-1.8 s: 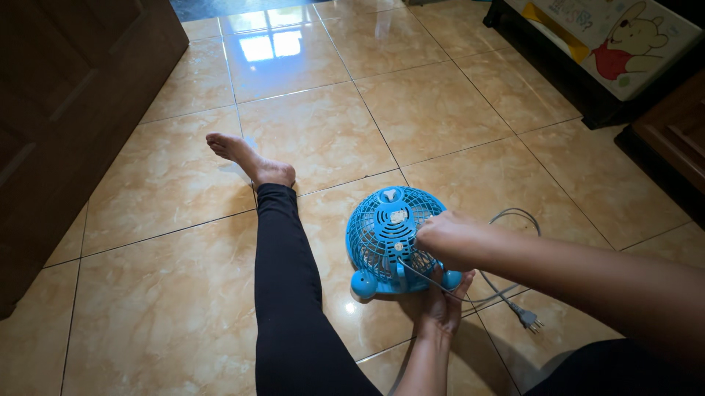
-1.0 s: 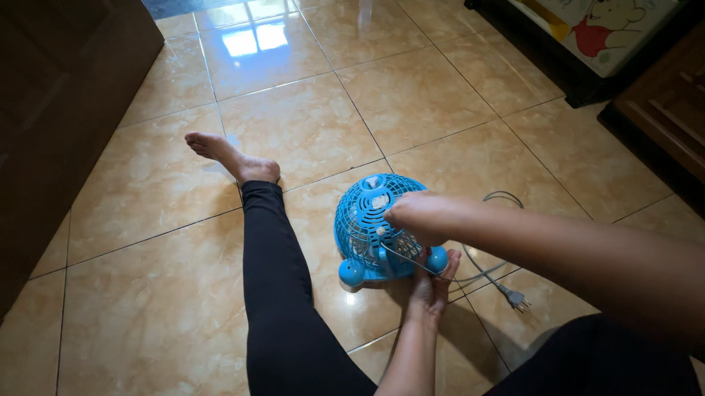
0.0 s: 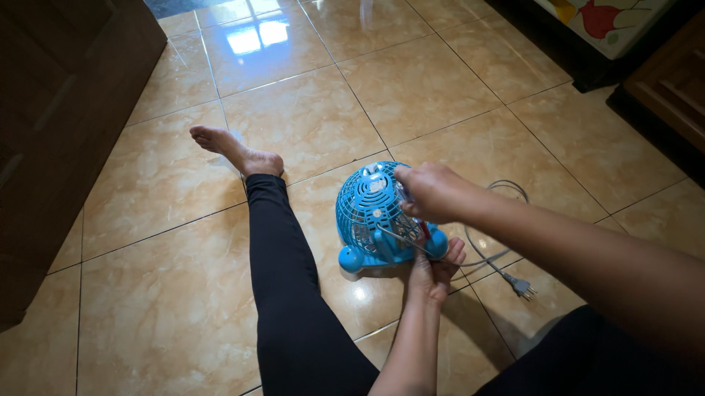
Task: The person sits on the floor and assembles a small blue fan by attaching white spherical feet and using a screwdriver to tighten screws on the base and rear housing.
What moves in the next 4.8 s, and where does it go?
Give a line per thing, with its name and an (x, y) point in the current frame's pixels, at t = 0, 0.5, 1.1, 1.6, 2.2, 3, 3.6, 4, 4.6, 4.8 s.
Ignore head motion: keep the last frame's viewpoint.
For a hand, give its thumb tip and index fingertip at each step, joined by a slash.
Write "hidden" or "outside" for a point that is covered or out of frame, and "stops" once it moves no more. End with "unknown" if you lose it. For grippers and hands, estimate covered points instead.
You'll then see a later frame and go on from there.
small blue cartoon fan: (382, 217) (377, 214) (379, 211) (385, 211) (386, 209) (413, 207) (429, 233) (433, 209) (431, 200) (427, 203)
red screwdriver with clear handle: (412, 209) (403, 197) (479, 260) (461, 262) (452, 267) (474, 221) (444, 259) (453, 223) (469, 204) (475, 200)
left hand: (416, 235)/(445, 238) (406, 229)/(439, 236) (402, 228)/(418, 233) (406, 232)/(417, 235) (409, 225)/(431, 252) (398, 216)/(445, 245) (404, 277)/(396, 278) (432, 253)/(412, 208) (445, 235)/(424, 195) (459, 241)/(421, 194)
right hand: (403, 207)/(405, 186) (392, 195)/(393, 183) (443, 220)/(447, 249) (425, 234)/(436, 258) (428, 225)/(437, 252) (447, 241)/(444, 206) (434, 290)/(409, 237) (437, 256)/(415, 204) (450, 231)/(432, 190) (452, 232)/(439, 188)

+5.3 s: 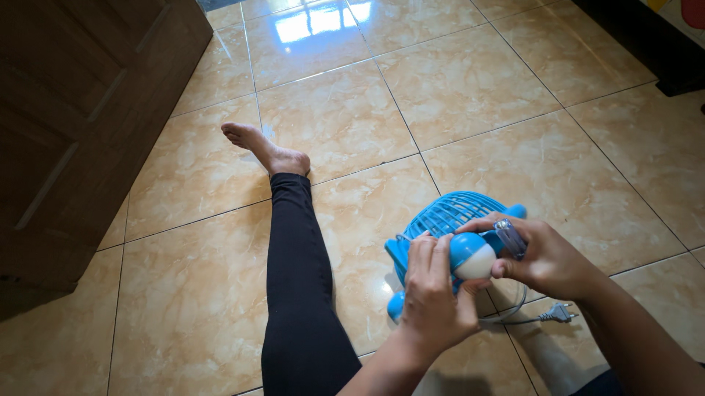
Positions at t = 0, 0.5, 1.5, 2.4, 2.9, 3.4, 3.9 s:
small blue cartoon fan: (455, 240) (485, 287) (469, 241) (472, 233) (483, 233) (483, 229) (476, 224)
red screwdriver with clear handle: (510, 240) (555, 361) (509, 282) (540, 243) (556, 243) (547, 245) (537, 246)
left hand: (487, 278)/(452, 236) (489, 350)/(496, 315) (466, 288)/(459, 243) (498, 265)/(483, 214) (509, 271)/(500, 217) (497, 260)/(489, 206) (497, 254)/(485, 198)
right hand: (487, 274)/(468, 233) (520, 380)/(518, 318) (473, 290)/(509, 248) (495, 255)/(527, 228) (507, 260)/(548, 246) (502, 253)/(529, 206) (507, 251)/(525, 200)

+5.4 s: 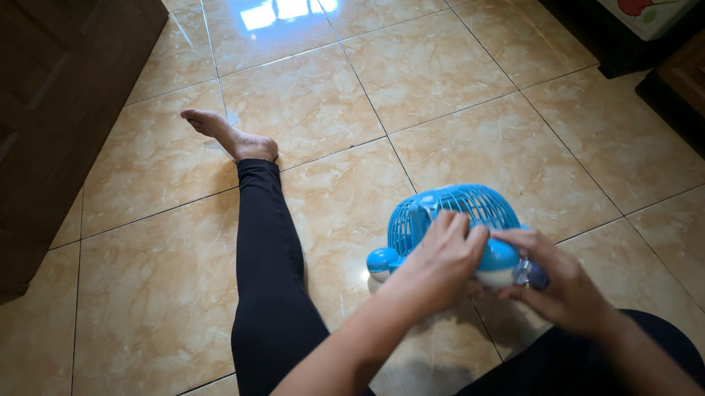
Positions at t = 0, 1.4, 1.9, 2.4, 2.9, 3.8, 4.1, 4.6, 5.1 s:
small blue cartoon fan: (449, 229) (442, 191) (457, 212) (445, 272) (427, 256) (426, 254) (417, 241) (420, 235) (421, 233)
red screwdriver with clear handle: (531, 275) (505, 214) (520, 274) (491, 360) (541, 308) (443, 319) (448, 305) (458, 296) (459, 296)
left hand: (475, 289)/(481, 241) (470, 226)/(466, 174) (474, 261)/(479, 214) (424, 336)/(433, 320) (415, 304)/(423, 295) (423, 303)/(443, 298) (421, 294)/(423, 283) (429, 288)/(431, 283) (431, 285)/(430, 282)
right hand: (499, 294)/(500, 233) (478, 230)/(477, 181) (490, 270)/(492, 221) (481, 353)/(466, 318) (545, 290)/(534, 294) (439, 339)/(427, 321) (445, 318)/(443, 306) (471, 305)/(484, 303) (455, 285)/(485, 309)

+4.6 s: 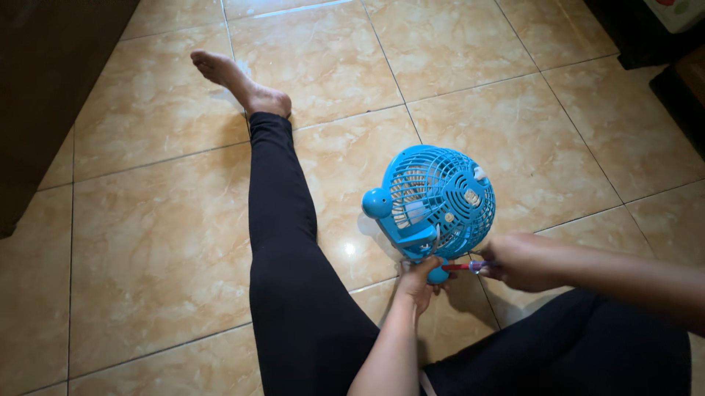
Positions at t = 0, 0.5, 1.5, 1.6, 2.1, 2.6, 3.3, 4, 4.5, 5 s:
small blue cartoon fan: (433, 207) (433, 205) (432, 207) (430, 208) (431, 209) (430, 209) (423, 208) (424, 207) (424, 199) (414, 196)
red screwdriver with clear handle: (471, 266) (476, 265) (464, 262) (462, 264) (473, 262) (464, 265) (533, 228) (493, 189) (482, 186) (511, 198)
left hand: (439, 258)/(439, 254) (440, 256)/(438, 253) (439, 257)/(437, 250) (438, 258)/(438, 249) (439, 258)/(441, 253) (438, 259)/(438, 252) (423, 250)/(447, 253) (440, 265)/(449, 261) (423, 242)/(446, 243) (406, 232)/(427, 232)
right hand: (486, 275)/(496, 273) (474, 255)/(501, 279) (498, 274)/(472, 262) (502, 276)/(462, 263) (488, 271)/(477, 257) (471, 266)/(492, 269) (555, 241)/(537, 255) (475, 208)/(478, 203) (468, 211)/(483, 200) (532, 225)/(522, 207)

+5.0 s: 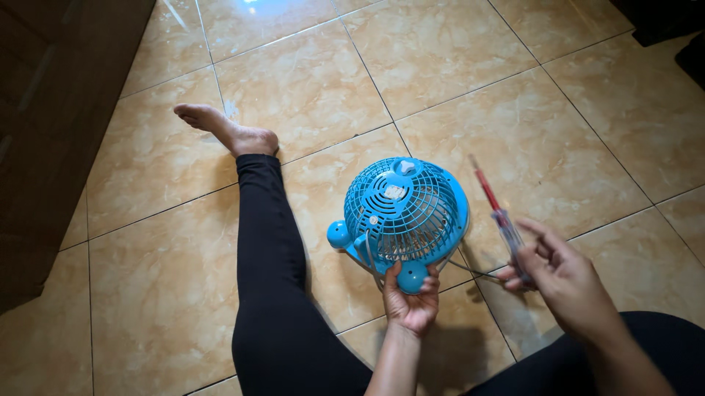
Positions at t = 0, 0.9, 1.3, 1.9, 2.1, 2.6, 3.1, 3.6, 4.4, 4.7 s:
small blue cartoon fan: (403, 220) (413, 216) (429, 201) (474, 241) (471, 235) (471, 240) (458, 233) (451, 217) (423, 218) (427, 223)
red screwdriver with clear handle: (501, 220) (489, 280) (557, 272) (585, 231) (578, 225) (594, 263) (606, 256) (624, 240) (517, 279) (537, 303)
left hand: (396, 260)/(422, 257) (427, 270)/(429, 269) (420, 267)/(405, 258) (417, 285)/(406, 262) (429, 293)/(399, 262) (375, 276)/(370, 271) (421, 287)/(419, 258) (416, 297)/(405, 248) (391, 283)/(380, 243) (398, 278)/(382, 240)
right hand: (525, 250)/(515, 229) (505, 281)/(511, 276) (597, 293)/(564, 282) (575, 229)/(560, 229) (546, 234)/(534, 241) (528, 250)/(513, 247) (520, 252)/(517, 225) (574, 216)/(550, 223) (526, 244)/(531, 231) (552, 240)/(560, 221)

